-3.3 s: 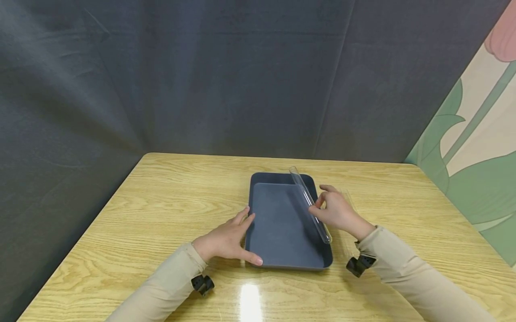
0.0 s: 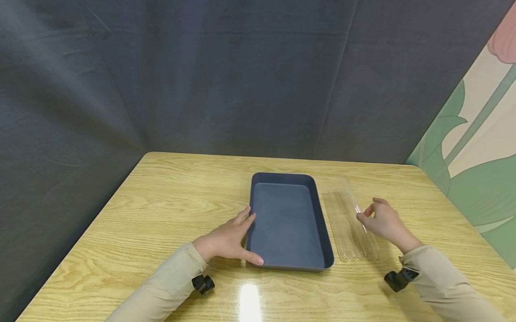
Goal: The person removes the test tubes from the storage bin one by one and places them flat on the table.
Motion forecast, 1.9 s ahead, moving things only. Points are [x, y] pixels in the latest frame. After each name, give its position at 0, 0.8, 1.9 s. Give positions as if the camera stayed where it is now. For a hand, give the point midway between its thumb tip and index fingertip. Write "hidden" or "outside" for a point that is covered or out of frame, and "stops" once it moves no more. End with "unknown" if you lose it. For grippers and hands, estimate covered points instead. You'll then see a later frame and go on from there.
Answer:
clear glass test tube: [360, 215] [368, 222] hidden
right hand: [368, 219] [380, 227] unknown

